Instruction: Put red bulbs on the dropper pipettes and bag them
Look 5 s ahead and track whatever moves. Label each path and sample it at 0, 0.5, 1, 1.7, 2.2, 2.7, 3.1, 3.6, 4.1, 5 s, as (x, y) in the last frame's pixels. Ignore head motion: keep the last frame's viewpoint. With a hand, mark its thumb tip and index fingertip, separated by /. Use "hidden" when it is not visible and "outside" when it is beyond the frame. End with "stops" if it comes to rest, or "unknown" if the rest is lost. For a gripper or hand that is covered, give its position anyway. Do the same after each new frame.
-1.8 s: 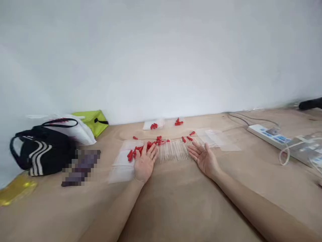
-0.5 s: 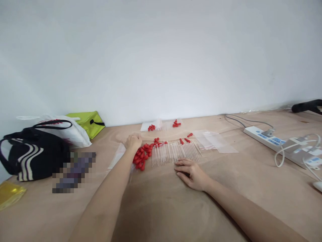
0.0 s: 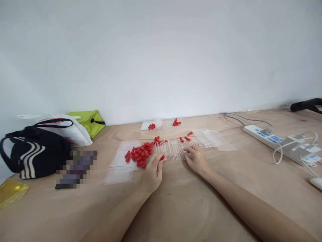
red rubber bulb: (163, 158) (161, 161) (159, 158) (162, 161) (166, 165) (167, 171) (169, 172) (185, 152) (197, 139) (195, 141)
clear glass pipette: hidden hidden (179, 154) (173, 161) (175, 165) (176, 169) (176, 171) (195, 149) (201, 146) hidden
left hand: (162, 163)/(167, 156) (162, 162)/(161, 161) (161, 159)/(161, 154) (165, 162)/(167, 161) (168, 166)/(169, 167) (170, 170)/(169, 171) (171, 172)/(171, 175) (164, 164)/(165, 156) (166, 166)/(168, 163) (153, 143)/(155, 143)
right hand: (185, 153)/(183, 152) (184, 146)/(185, 149) (187, 156)/(183, 154) (181, 165)/(174, 163) (181, 165)/(175, 166) (182, 168)/(179, 171) (180, 170)/(178, 175) (192, 148)/(191, 150) (201, 145)/(202, 146) (197, 145)/(198, 147)

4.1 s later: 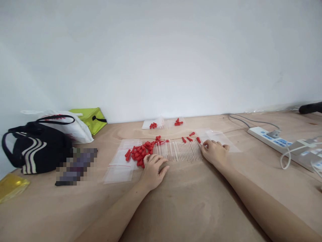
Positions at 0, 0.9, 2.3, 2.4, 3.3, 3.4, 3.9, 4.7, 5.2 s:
red rubber bulb: hidden hidden (164, 160) (164, 160) (167, 166) (168, 167) (165, 163) (167, 167) (197, 139)
clear glass pipette: hidden hidden (174, 160) (174, 160) (177, 166) (177, 166) (175, 164) (176, 167) (200, 145)
left hand: (167, 166)/(168, 164) (154, 142)/(156, 142) (166, 162)/(168, 160) (166, 161)/(168, 160) (170, 167)/(170, 169) (170, 168)/(170, 170) (168, 164)/(169, 165) (170, 167)/(170, 170) (166, 164)/(167, 156)
right hand: (203, 146)/(204, 147) (199, 146)/(200, 148) (182, 163)/(179, 164) (181, 164)/(179, 165) (182, 165)/(179, 168) (182, 165)/(179, 168) (181, 165)/(180, 171) (180, 166)/(177, 170) (201, 144)/(201, 143)

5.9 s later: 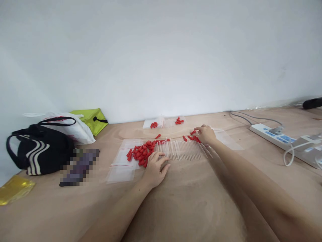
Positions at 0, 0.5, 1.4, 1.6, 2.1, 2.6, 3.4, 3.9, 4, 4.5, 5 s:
red rubber bulb: (193, 132) (195, 129) (184, 154) (182, 156) (183, 157) (182, 157) (182, 161) (181, 163) (180, 163) (183, 153) (205, 134)
clear glass pipette: hidden hidden (171, 156) (174, 160) (175, 159) (174, 157) (175, 161) (175, 164) (175, 164) (174, 159) (211, 147)
left hand: (168, 165)/(170, 161) (164, 155)/(162, 154) (169, 155)/(169, 156) (172, 162)/(171, 163) (171, 160)/(173, 161) (170, 159)/(172, 160) (170, 162)/(174, 163) (172, 164)/(175, 166) (172, 164)/(175, 165) (174, 162)/(176, 158) (169, 158)/(170, 156)
right hand: (198, 133)/(195, 131) (194, 131)/(194, 131) (184, 155)/(182, 153) (182, 158)/(179, 156) (183, 159)/(179, 159) (182, 159)/(178, 157) (182, 163)/(178, 162) (179, 167)/(176, 166) (179, 166)/(176, 166) (179, 155)/(179, 149) (203, 137)/(204, 136)

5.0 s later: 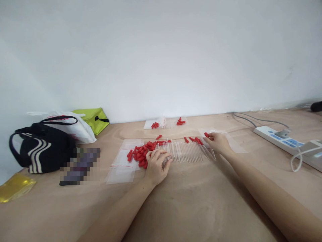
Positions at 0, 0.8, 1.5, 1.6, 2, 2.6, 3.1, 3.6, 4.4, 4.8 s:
red rubber bulb: (207, 135) (205, 138) (203, 141) stops
red rubber bulb: (192, 139) (191, 138) (193, 149) (193, 149) (183, 163) (182, 163) (183, 164) (183, 165) (183, 164) (183, 160)
left hand: (170, 160)/(171, 157) (161, 155)/(159, 154) (164, 146)/(162, 150) (164, 145)/(162, 149) (168, 162)/(171, 163) (170, 164)/(174, 166) (171, 165)/(176, 167) (172, 166)/(175, 168) (173, 164)/(174, 167) (173, 163)/(174, 165)
right hand: (206, 138)/(206, 137) (191, 138)/(193, 139) (192, 151)/(193, 152) (191, 151)/(192, 151) (184, 166)/(179, 163) (181, 165)/(178, 165) (182, 166)/(180, 167) (181, 167)/(180, 168) (180, 164)/(181, 165) (179, 163)/(178, 162)

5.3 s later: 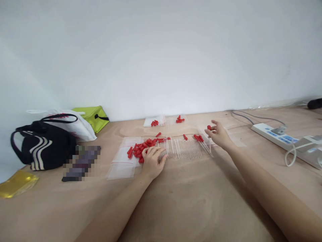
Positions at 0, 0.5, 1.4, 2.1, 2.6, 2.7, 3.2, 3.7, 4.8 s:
red rubber bulb: (209, 128) (203, 136) hidden (204, 138) stops
red rubber bulb: (185, 137) (185, 137) (183, 133) (181, 156) (180, 157) (180, 157) (181, 157) (181, 157) (183, 159)
clear glass pipette: (210, 143) (210, 149) hidden (212, 148) stops
left hand: (165, 155)/(166, 151) (162, 154)/(162, 153) (164, 141)/(163, 145) (169, 157)/(171, 158) (169, 157)/(173, 159) (169, 158)/(172, 159) (170, 158)/(173, 161) (170, 159)/(172, 161) (170, 159)/(170, 163)
right hand: (204, 129)/(209, 121) (198, 135)/(198, 134) (183, 133)/(186, 136) (181, 158)/(177, 156) (179, 158)/(177, 159) (179, 159)/(177, 159) (179, 159)/(177, 160) (179, 158)/(178, 161) (180, 161)/(180, 161)

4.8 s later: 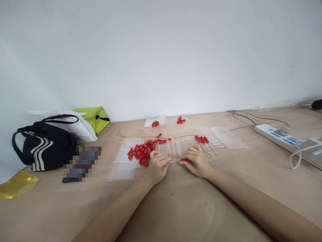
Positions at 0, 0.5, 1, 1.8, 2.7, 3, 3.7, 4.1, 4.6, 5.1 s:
red rubber bulb: (185, 160) (184, 160) (196, 133) (201, 139) (204, 136) stops
red rubber bulb: (159, 136) (159, 136) (159, 136) (159, 136) (160, 134) (158, 128) (165, 155) (166, 156) (166, 157) (168, 160)
clear glass pipette: (176, 160) (175, 160) (186, 145) hidden hidden hidden (213, 148) stops
left hand: (171, 160)/(171, 164) (172, 161)/(173, 164) (170, 158)/(170, 154) (167, 158)/(168, 157) (160, 135)/(159, 132) (157, 131)/(161, 127) (165, 157)/(166, 154) (167, 157)/(170, 154) (169, 158)/(172, 158) (170, 160)/(173, 161)
right hand: (181, 163)/(181, 162) (180, 163)/(180, 163) (194, 137)/(194, 128) (198, 139)/(200, 142) (201, 147)/(202, 150) (197, 142)/(199, 143) (181, 158)/(176, 157) (181, 159)/(176, 157) (180, 160)/(177, 160) (181, 160)/(176, 160)

